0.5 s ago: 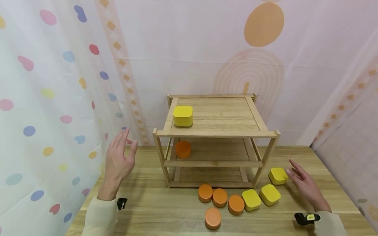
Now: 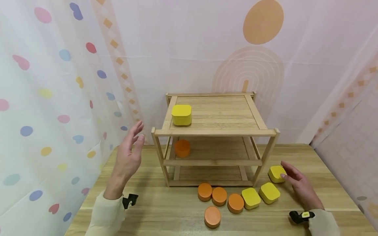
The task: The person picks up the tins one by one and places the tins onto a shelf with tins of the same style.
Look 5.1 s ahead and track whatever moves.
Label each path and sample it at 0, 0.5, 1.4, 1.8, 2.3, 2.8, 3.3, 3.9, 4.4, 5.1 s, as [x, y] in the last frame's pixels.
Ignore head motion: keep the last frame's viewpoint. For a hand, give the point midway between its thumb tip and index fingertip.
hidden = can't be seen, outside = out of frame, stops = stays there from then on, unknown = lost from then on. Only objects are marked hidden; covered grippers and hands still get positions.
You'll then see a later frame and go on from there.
yellow square tin: [277, 174] [277, 174] [277, 174] [277, 174] [277, 174] [276, 175] [277, 175] [281, 172] [285, 167] [295, 156]
left hand: [135, 129] [145, 130] [152, 131] stops
right hand: [272, 166] [267, 168] [267, 170] [266, 170] [265, 170] [265, 171] [265, 170] [269, 168] [273, 163] [283, 153]

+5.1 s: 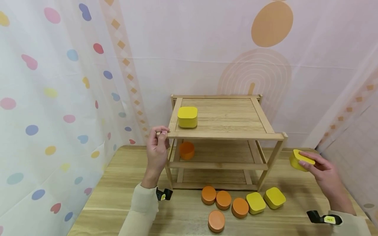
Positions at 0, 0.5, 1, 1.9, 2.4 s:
yellow square tin: [302, 161] [309, 151] [313, 141] [298, 124] [282, 119]
right hand: [289, 157] [297, 148] [300, 139] [286, 122] [271, 117]

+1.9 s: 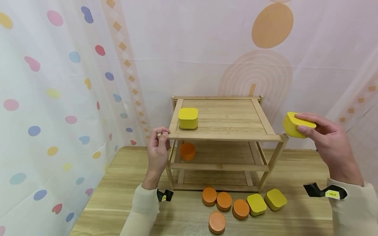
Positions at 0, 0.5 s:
yellow square tin: [299, 125] [283, 120]
right hand: [287, 123] [272, 118]

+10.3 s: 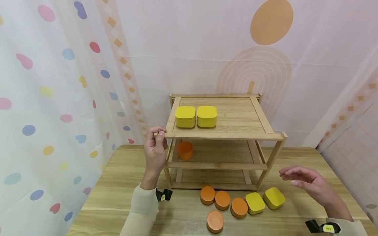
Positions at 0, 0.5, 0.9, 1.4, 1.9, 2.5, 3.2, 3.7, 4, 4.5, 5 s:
yellow square tin: [274, 198] [274, 198] [274, 198] [274, 198] [274, 198] [274, 199] [273, 199] [274, 196] [275, 196] [282, 189] [283, 183]
right hand: [278, 177] [280, 184] [277, 187] [273, 189] [264, 196] [265, 199] [264, 199] [264, 196] [265, 194] [273, 187] [273, 183]

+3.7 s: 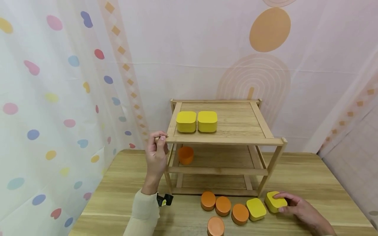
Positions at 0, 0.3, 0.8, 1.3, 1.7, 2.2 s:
yellow square tin: [276, 202] [276, 202] [283, 195] [284, 187] [283, 186] [276, 185]
right hand: [266, 201] [266, 199] [274, 192] [274, 188] [275, 187] [268, 186]

